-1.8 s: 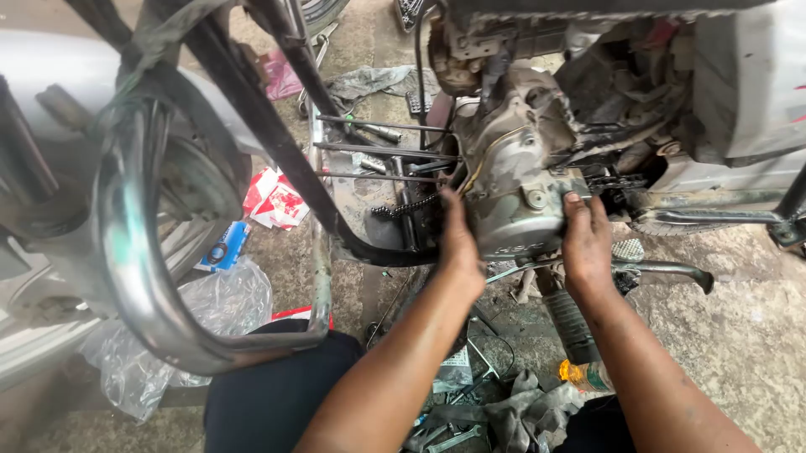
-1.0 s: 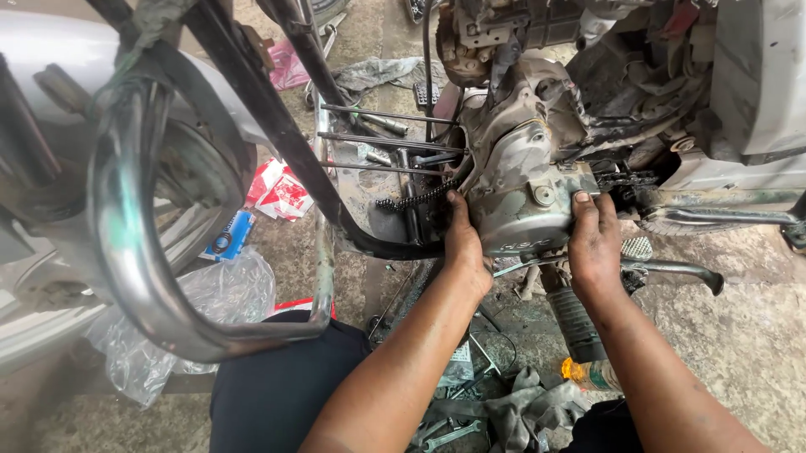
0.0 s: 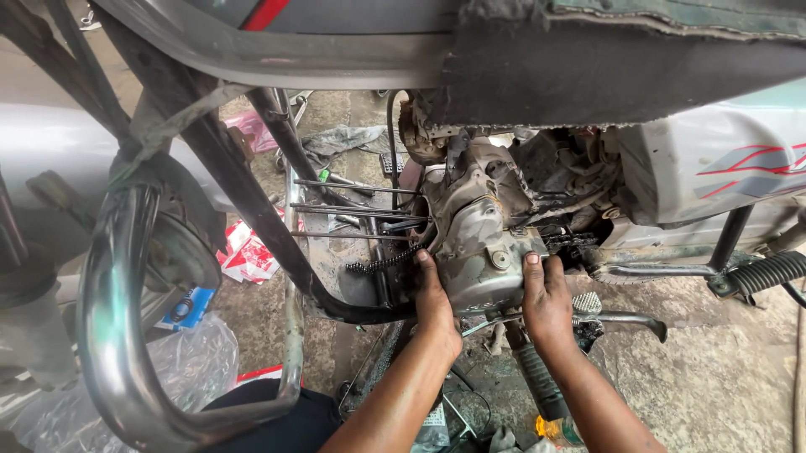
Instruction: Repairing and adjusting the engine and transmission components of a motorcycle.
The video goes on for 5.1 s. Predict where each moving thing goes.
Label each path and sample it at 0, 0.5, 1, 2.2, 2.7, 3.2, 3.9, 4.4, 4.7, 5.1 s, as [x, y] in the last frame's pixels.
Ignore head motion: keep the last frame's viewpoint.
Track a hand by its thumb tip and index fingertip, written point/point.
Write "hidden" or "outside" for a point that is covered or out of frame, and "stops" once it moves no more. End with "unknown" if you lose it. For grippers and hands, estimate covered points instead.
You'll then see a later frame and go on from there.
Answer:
silver Hero engine side cover: [482, 268] [488, 266] [479, 264] [465, 269] [479, 268] [483, 271] [487, 273] [492, 274] [488, 272] [481, 271]
left hand: [421, 253]/[441, 266] [425, 252]/[424, 270] [425, 261]/[422, 272] [430, 253]/[423, 236] [428, 265]/[421, 267] [460, 266]/[457, 277] [464, 278]/[446, 273] [464, 275]/[448, 268] [460, 273]/[455, 278] [455, 268]/[463, 273]
right hand: [531, 258]/[533, 269] [531, 236]/[544, 218] [480, 214]/[476, 190] [459, 224]/[504, 195] [545, 270]/[548, 264] [527, 260]/[526, 284] [531, 262]/[524, 268] [534, 266]/[532, 268] [530, 263]/[547, 271] [526, 263]/[532, 280]

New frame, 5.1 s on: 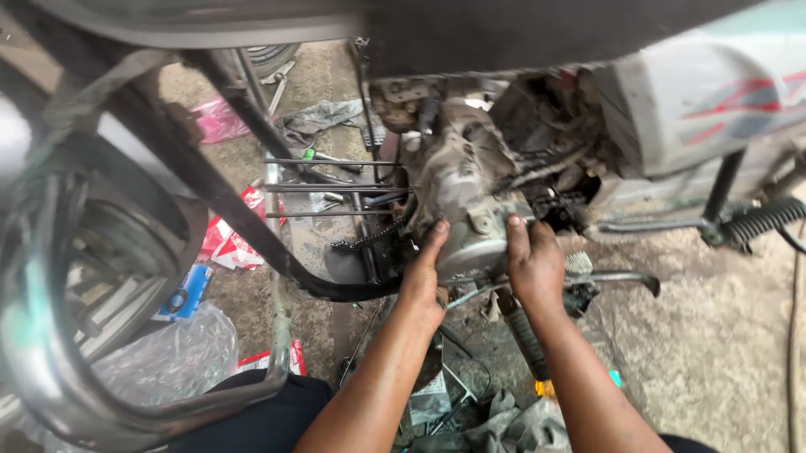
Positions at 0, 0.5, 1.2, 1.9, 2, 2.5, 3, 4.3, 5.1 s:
silver Hero engine side cover: [470, 232] [457, 235] [447, 232] [466, 241] stops
left hand: [441, 228]/[452, 235] [435, 224]/[428, 229] [422, 217]/[424, 228] [432, 293]/[380, 251] [425, 306]/[372, 254] [396, 294]/[378, 255] [482, 264]/[479, 237] [554, 212]/[538, 172] [530, 203]/[495, 178]
right hand: [514, 218]/[522, 236] [632, 243]/[591, 231] [626, 235]/[595, 216] [551, 232]/[545, 220] [641, 259]/[578, 230] [682, 292]/[630, 278] [575, 232]/[572, 228] [524, 201]/[520, 204] [526, 203]/[520, 206]

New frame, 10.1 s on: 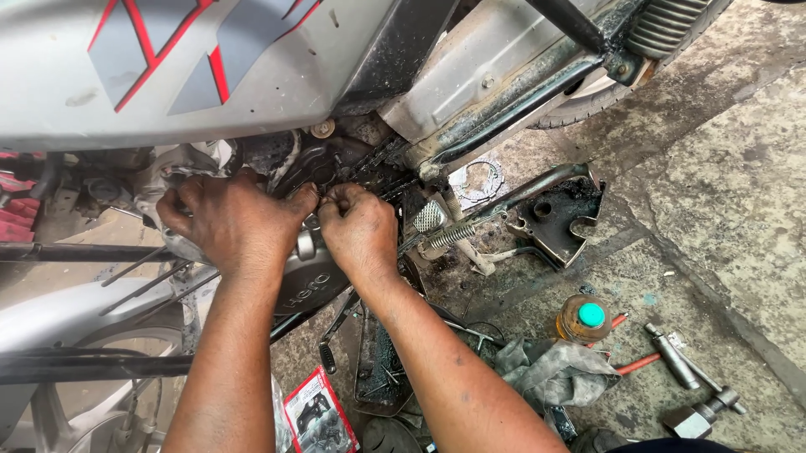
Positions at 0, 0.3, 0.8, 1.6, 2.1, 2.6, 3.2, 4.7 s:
left hand: [313, 194]/[258, 191] [314, 192]/[257, 189] [313, 195]/[254, 189] [315, 190]/[266, 200] [297, 193]/[221, 140] [306, 199]/[191, 132] [314, 188]/[191, 124] [316, 185]/[204, 135]
right hand: [330, 206]/[329, 208] [328, 205]/[329, 213] [331, 203]/[332, 198] [328, 195]/[334, 196] [328, 192]/[337, 192] [324, 197]/[328, 195] [324, 186]/[328, 185] [331, 190]/[333, 186]

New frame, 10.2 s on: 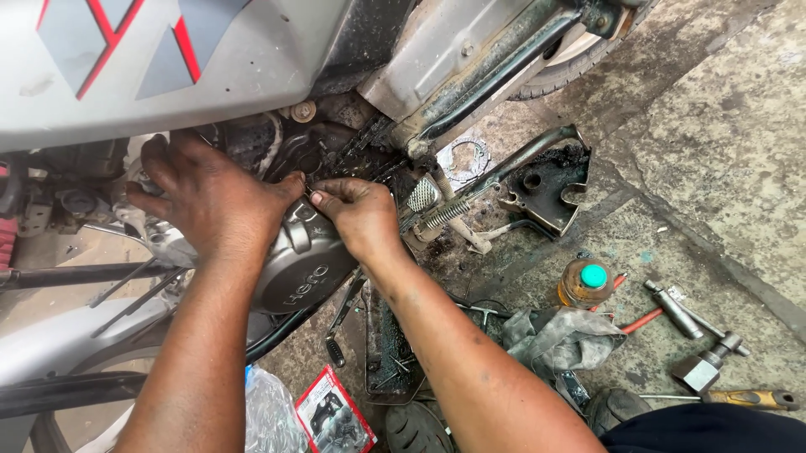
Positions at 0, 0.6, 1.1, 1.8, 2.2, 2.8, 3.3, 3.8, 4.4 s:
greasy grey rag: [563, 340] [563, 340] [563, 340] [563, 340] [563, 340] [563, 340] [563, 340] [563, 340] [415, 374]
left hand: [299, 184]/[175, 140] [299, 183]/[173, 141] [295, 186]/[167, 138] [285, 184]/[176, 133] [267, 189]/[179, 137] [276, 276]/[178, 253] [289, 268]/[179, 243] [280, 432]/[245, 342] outside/[272, 361]
right hand: [313, 196]/[314, 191] [312, 190]/[318, 187] [308, 192]/[314, 187] [313, 193]/[321, 182] [318, 192]/[322, 187] [288, 234]/[317, 177] [292, 248]/[303, 185] [415, 380]/[416, 344] [405, 334]/[404, 336]

